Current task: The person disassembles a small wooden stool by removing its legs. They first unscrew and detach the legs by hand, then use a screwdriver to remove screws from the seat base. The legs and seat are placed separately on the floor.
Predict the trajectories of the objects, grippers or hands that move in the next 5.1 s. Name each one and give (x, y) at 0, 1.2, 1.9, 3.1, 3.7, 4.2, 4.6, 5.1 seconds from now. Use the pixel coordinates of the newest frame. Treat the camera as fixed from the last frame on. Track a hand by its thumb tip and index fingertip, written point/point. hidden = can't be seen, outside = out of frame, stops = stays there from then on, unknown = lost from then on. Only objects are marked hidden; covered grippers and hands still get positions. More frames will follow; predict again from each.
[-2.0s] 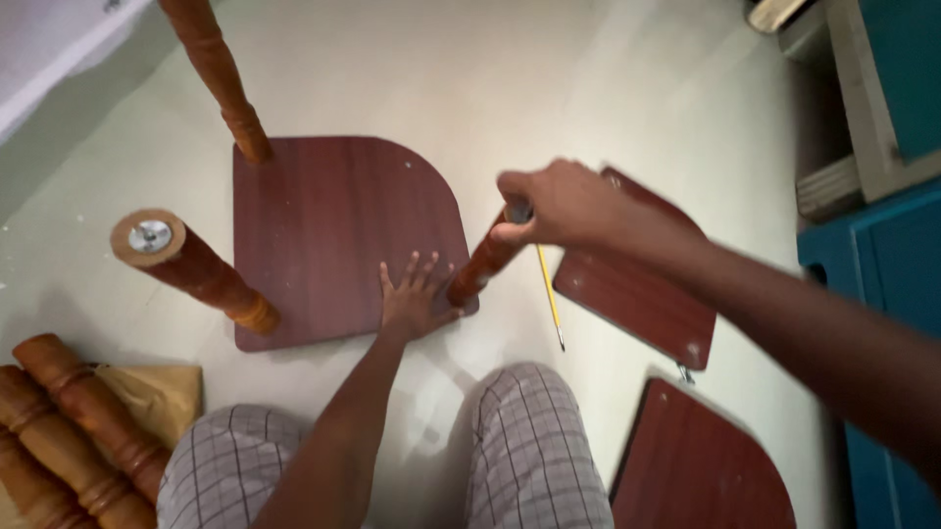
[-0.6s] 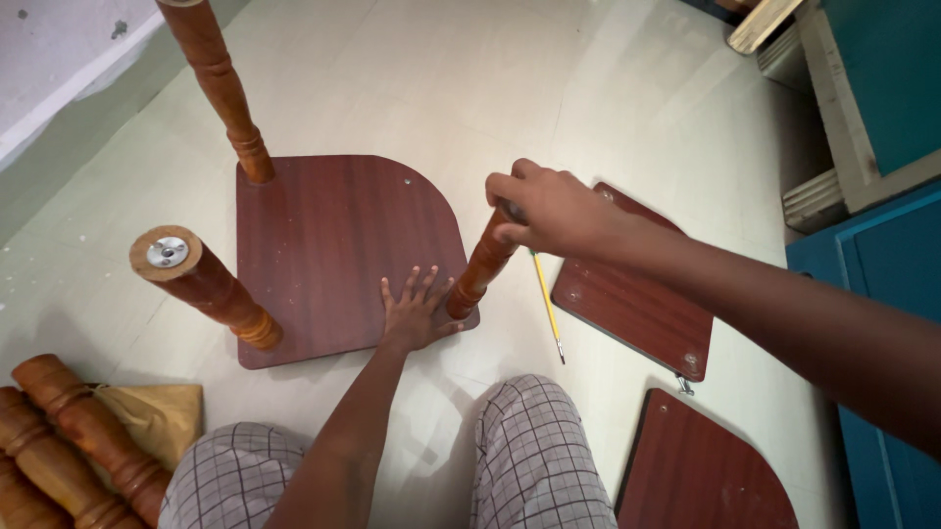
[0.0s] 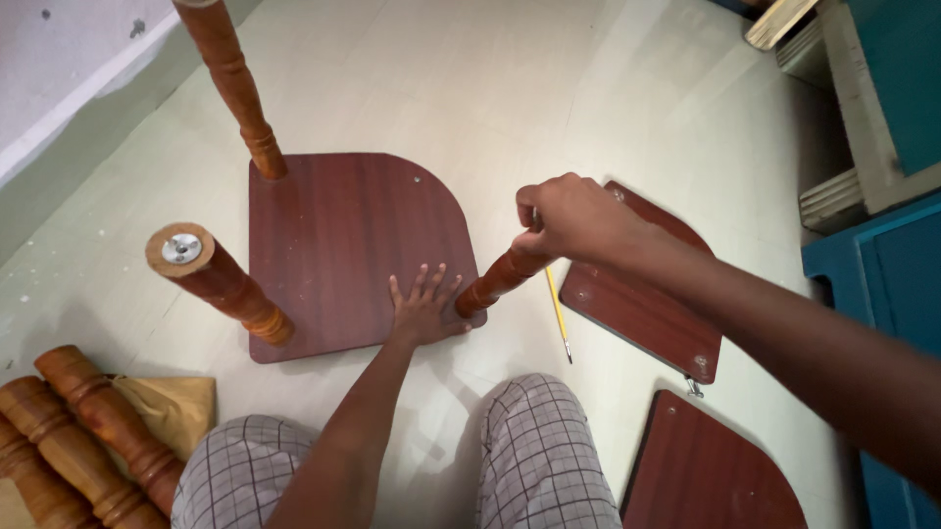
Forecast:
turned wooden leg: (503, 275) (510, 268) (505, 266) (491, 257) (492, 263) (492, 266) (495, 269) (492, 259)
left hand: (472, 332)/(457, 276) (525, 289)/(503, 250) (515, 286)/(499, 252) (518, 266)/(494, 228) (520, 272)/(495, 235) (514, 274)/(492, 247) (521, 269)/(486, 220) (517, 263)/(499, 221)
right hand: (526, 245)/(538, 226) (522, 249)/(540, 240) (507, 240)/(514, 211) (487, 215)/(500, 183) (505, 246)/(494, 240) (499, 258)/(473, 262) (487, 255)/(465, 251) (487, 225)/(507, 191)

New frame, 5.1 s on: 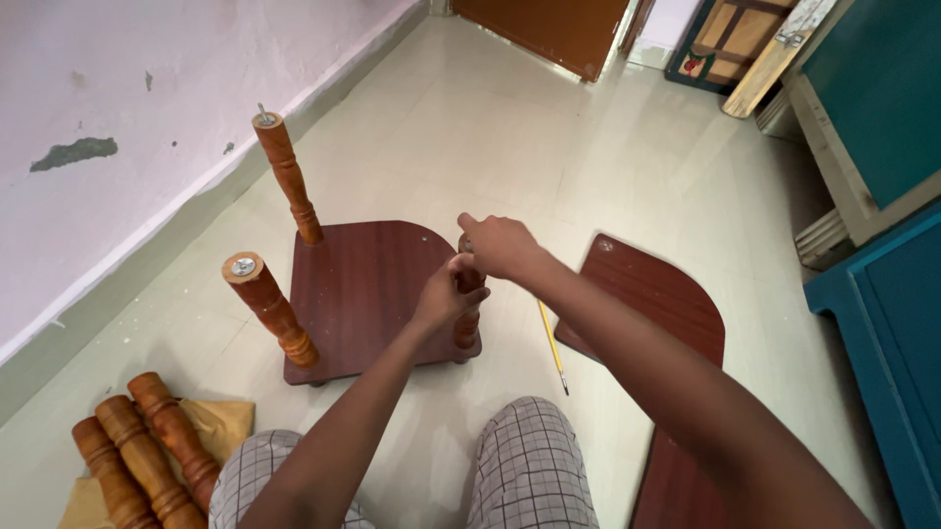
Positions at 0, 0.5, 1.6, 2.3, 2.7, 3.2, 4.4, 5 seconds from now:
left hand: (489, 293)/(474, 262) (491, 299)/(471, 274) (491, 295)/(471, 265) (499, 300)/(489, 267) (496, 301)/(484, 262) (493, 297)/(476, 253) (497, 294)/(477, 267) (451, 372)/(443, 322)
right hand: (461, 264)/(478, 237) (464, 278)/(449, 269) (458, 264)/(484, 248) (481, 276)/(469, 281) (479, 274)/(465, 275) (469, 247)/(469, 233) (499, 255)/(498, 228) (457, 323)/(457, 307)

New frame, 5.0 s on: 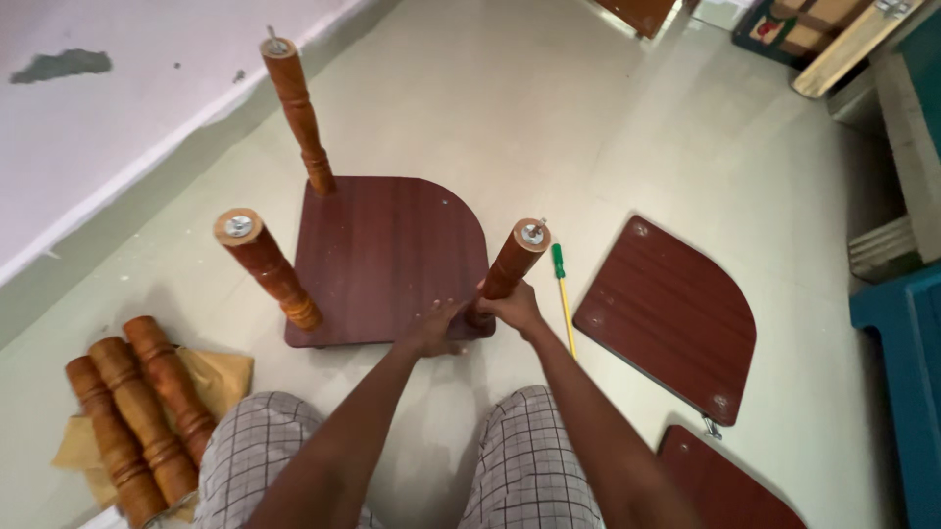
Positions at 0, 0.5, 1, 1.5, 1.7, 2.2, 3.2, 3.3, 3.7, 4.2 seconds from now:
turned wooden leg: (507, 270) (516, 266) (522, 274) (518, 269) (511, 267) (472, 250) (476, 259) (476, 260) (493, 270) (584, 257)
left hand: (465, 352)/(462, 298) (484, 349)/(474, 299) (484, 363)/(469, 344) (494, 332)/(476, 318) (491, 328)/(480, 309) (490, 319)/(478, 304) (490, 318)/(477, 299) (490, 317)/(478, 298) (491, 319)/(479, 297) (484, 369)/(461, 331)
right hand: (479, 304)/(481, 287) (497, 315)/(488, 292) (490, 290)/(497, 280) (485, 295)/(491, 278) (492, 314)/(480, 292) (480, 257)/(512, 227) (526, 248)/(517, 256) (529, 263)/(516, 265) (527, 282)/(543, 251) (647, 265)/(638, 210)

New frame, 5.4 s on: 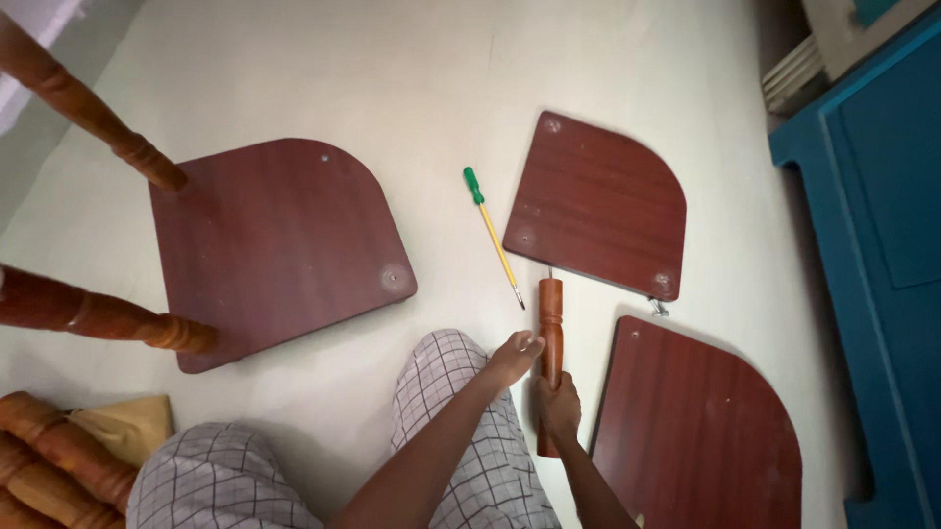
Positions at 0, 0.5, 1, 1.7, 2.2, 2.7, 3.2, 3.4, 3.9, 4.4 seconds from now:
turned wooden leg: (550, 364) (545, 358) (509, 352) stops
turned wooden leg: (88, 313) (88, 313) (88, 313) (88, 322) (75, 326) (55, 253) (88, 245) (41, 282) (96, 289) (99, 303)
dark red wooden seat panel: (279, 250) (279, 250) (279, 250) (286, 247) (273, 247) (277, 232) (302, 224) (317, 226) (306, 236) (306, 232)
left hand: (539, 341)/(524, 335) (531, 327)/(529, 321) (384, 328)/(392, 317) (184, 364)/(124, 348) (171, 370)/(105, 363) (199, 357)/(166, 334) (225, 339)/(209, 327) (242, 345)/(229, 329) (241, 350)/(221, 330) (239, 347)/(220, 329)
right hand: (541, 380)/(554, 380) (529, 372)/(563, 361) (501, 310)/(536, 297) outside outside outside outside outside outside outside

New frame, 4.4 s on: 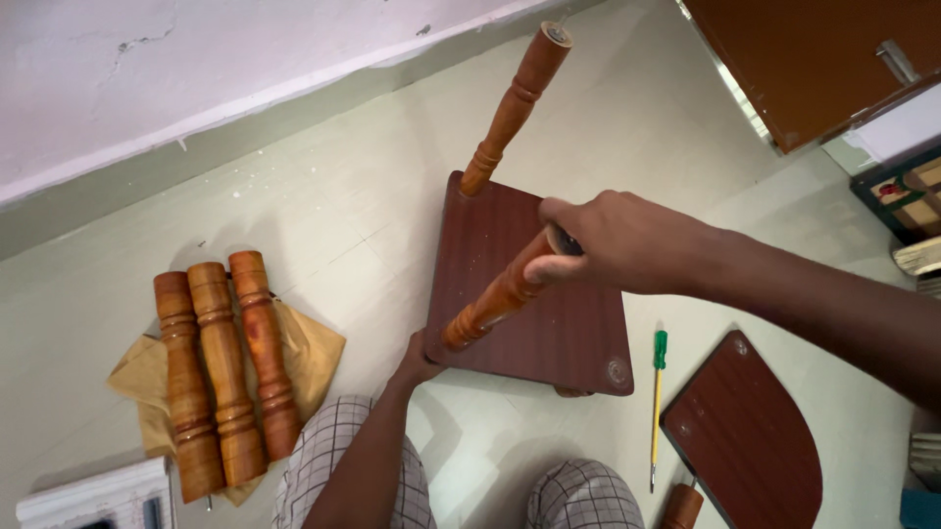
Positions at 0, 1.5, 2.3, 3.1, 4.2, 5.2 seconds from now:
right hand: (554, 267)/(583, 245) (563, 272)/(594, 255) (557, 331)/(545, 302) (587, 307)/(567, 271) (601, 296)/(567, 288) (565, 265)/(591, 253)

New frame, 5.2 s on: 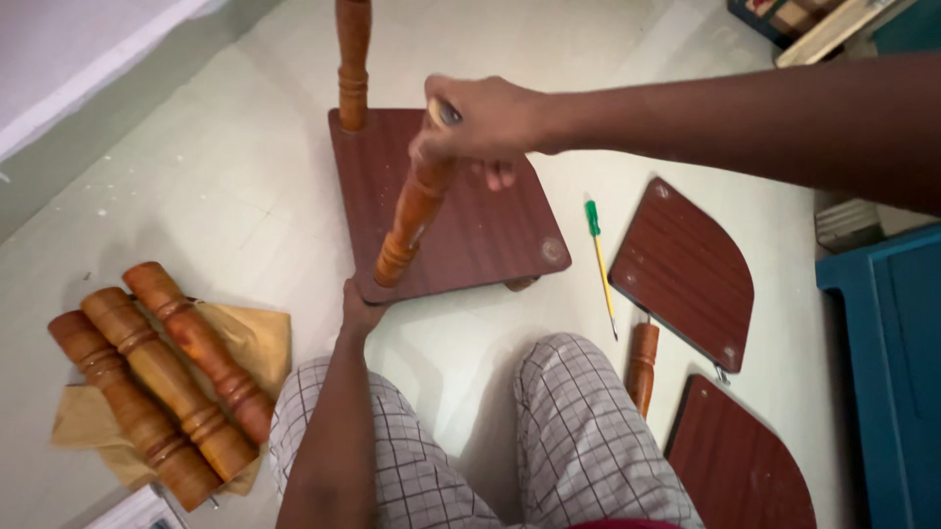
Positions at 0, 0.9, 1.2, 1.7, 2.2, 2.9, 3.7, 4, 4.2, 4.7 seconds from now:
turned wooden leg: (421, 198) (412, 214) (445, 194) (443, 208) (454, 193) (448, 194) (454, 200) (452, 199) (452, 199) (506, 139)
dark red wooden seat panel: (447, 209) (439, 211) (424, 199) (425, 205) (429, 195) (427, 203) (422, 205) (420, 203) (424, 202) (443, 206)
left hand: (398, 296)/(370, 271) (389, 290)/(371, 270) (389, 287)/(374, 269) (392, 289)/(383, 270) (395, 289)/(382, 268) (396, 293)/(380, 274) (396, 292)/(381, 272) (393, 292)/(380, 268) (395, 290)/(380, 270) (361, 297)/(348, 282)
right hand: (412, 152)/(442, 135) (473, 202)/(470, 180) (419, 267)/(404, 245) (394, 271)/(386, 248) (412, 257)/(383, 245) (418, 244)/(385, 244) (426, 260)/(381, 248) (406, 282)/(407, 261) (414, 255)/(397, 241) (525, 221)/(487, 221)

